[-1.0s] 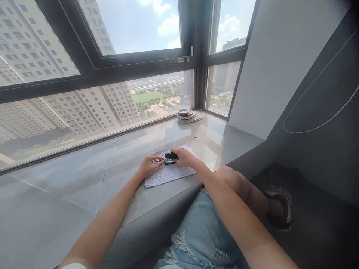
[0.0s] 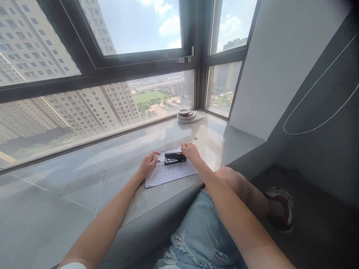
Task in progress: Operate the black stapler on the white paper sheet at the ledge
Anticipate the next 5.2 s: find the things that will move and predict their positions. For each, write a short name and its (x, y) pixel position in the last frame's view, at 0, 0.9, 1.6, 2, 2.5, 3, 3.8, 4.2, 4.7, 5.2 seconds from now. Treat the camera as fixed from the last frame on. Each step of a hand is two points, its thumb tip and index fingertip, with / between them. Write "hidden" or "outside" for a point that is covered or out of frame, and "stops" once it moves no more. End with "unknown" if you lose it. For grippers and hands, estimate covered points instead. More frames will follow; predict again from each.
black stapler: (174, 158) (174, 158) (173, 158) (172, 157) (172, 157) (173, 157) (196, 150) (197, 150) stops
left hand: (158, 157)/(161, 156) (161, 161)/(161, 155) (162, 160)/(161, 157) (164, 164)/(163, 161) (165, 166)/(165, 161) (161, 160)/(162, 160) stops
right hand: (183, 143)/(183, 152) (180, 146)/(181, 154) (175, 146)/(180, 154) (174, 148)/(178, 155) (171, 152)/(178, 156) (175, 161)/(178, 157) (199, 155)/(200, 151) (201, 152)/(201, 149) (208, 138)/(207, 139) (205, 144)/(201, 144)

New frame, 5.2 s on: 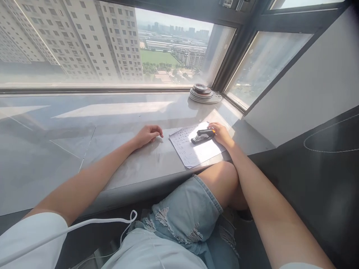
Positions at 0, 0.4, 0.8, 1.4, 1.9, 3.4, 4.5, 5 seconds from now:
black stapler: (204, 136) (201, 136) (201, 136) (201, 136) (201, 136) (170, 138) stops
left hand: (159, 135)/(161, 136) (159, 135)/(161, 136) (154, 132)/(156, 133) (68, 109)/(76, 121) (84, 108)/(88, 121) (158, 135)/(158, 137) (157, 126)/(163, 128) (159, 126)/(164, 128)
right hand: (211, 131)/(207, 129) (213, 125)/(209, 124) (197, 126)/(193, 124) (147, 128)/(144, 121) (160, 130)/(158, 121) (177, 142)/(173, 137) (187, 137)/(181, 136) (188, 133)/(186, 139)

